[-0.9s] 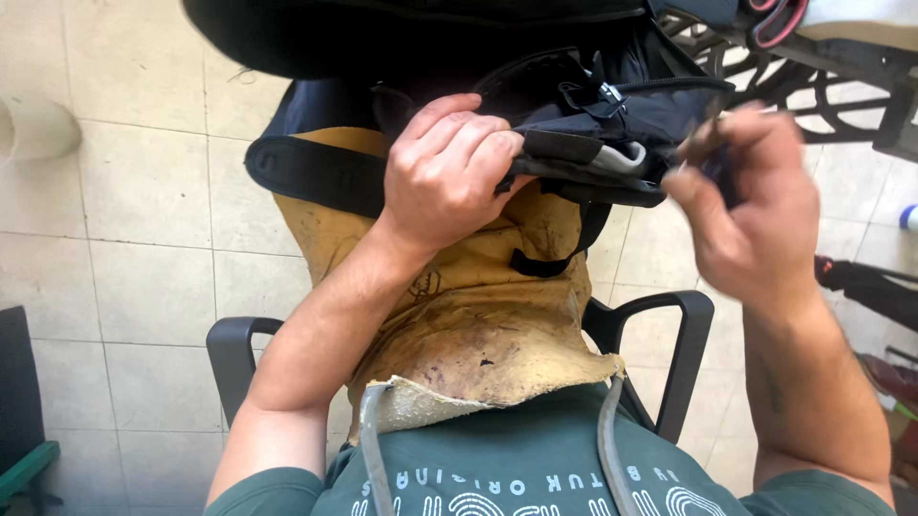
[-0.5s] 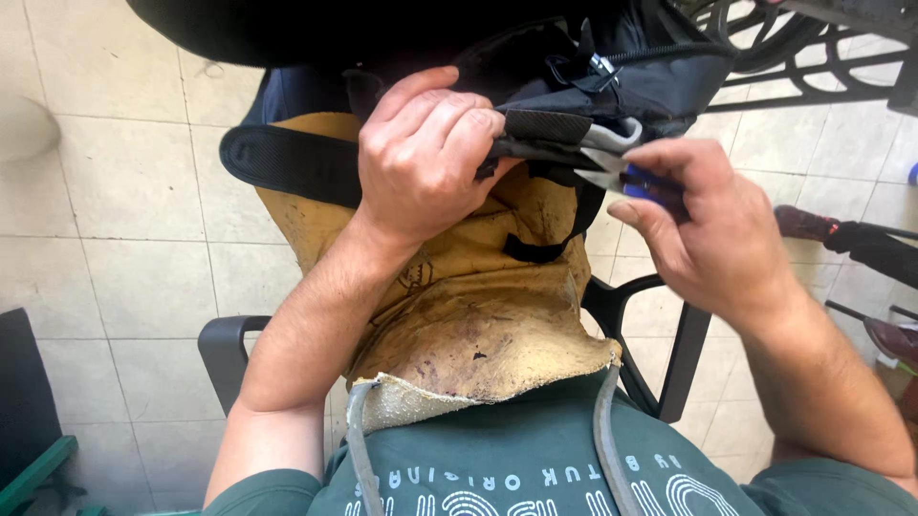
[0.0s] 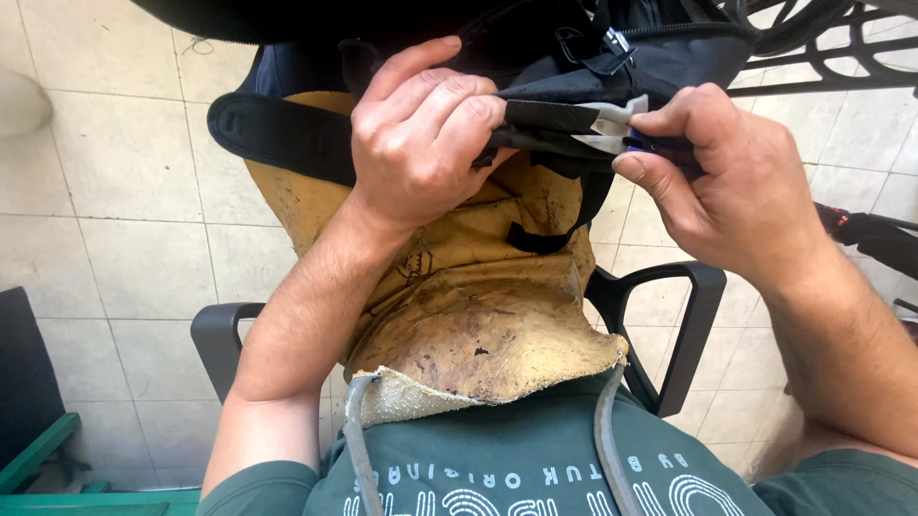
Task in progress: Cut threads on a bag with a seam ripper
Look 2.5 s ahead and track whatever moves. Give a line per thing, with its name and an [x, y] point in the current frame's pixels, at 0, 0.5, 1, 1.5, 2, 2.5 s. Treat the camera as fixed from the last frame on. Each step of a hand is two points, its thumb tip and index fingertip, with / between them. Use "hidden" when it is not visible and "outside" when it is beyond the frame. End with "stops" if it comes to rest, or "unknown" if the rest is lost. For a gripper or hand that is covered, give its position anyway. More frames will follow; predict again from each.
black backpack: [524, 64] [523, 71] [532, 76] [542, 64] [550, 57] [548, 54]
blue-handled thread snips: [634, 140] [608, 146] [619, 144] [616, 133] [620, 126] [617, 121]
left hand: [530, 130]/[493, 119] [522, 151]/[499, 122] [527, 154]/[507, 123] [539, 144]/[518, 117] [559, 144]/[528, 98] [576, 138]/[528, 97]
right hand: [625, 158]/[652, 122] [593, 165]/[623, 128] [604, 163]/[634, 141] [601, 150]/[636, 118] [610, 138]/[640, 119] [597, 129]/[639, 108]

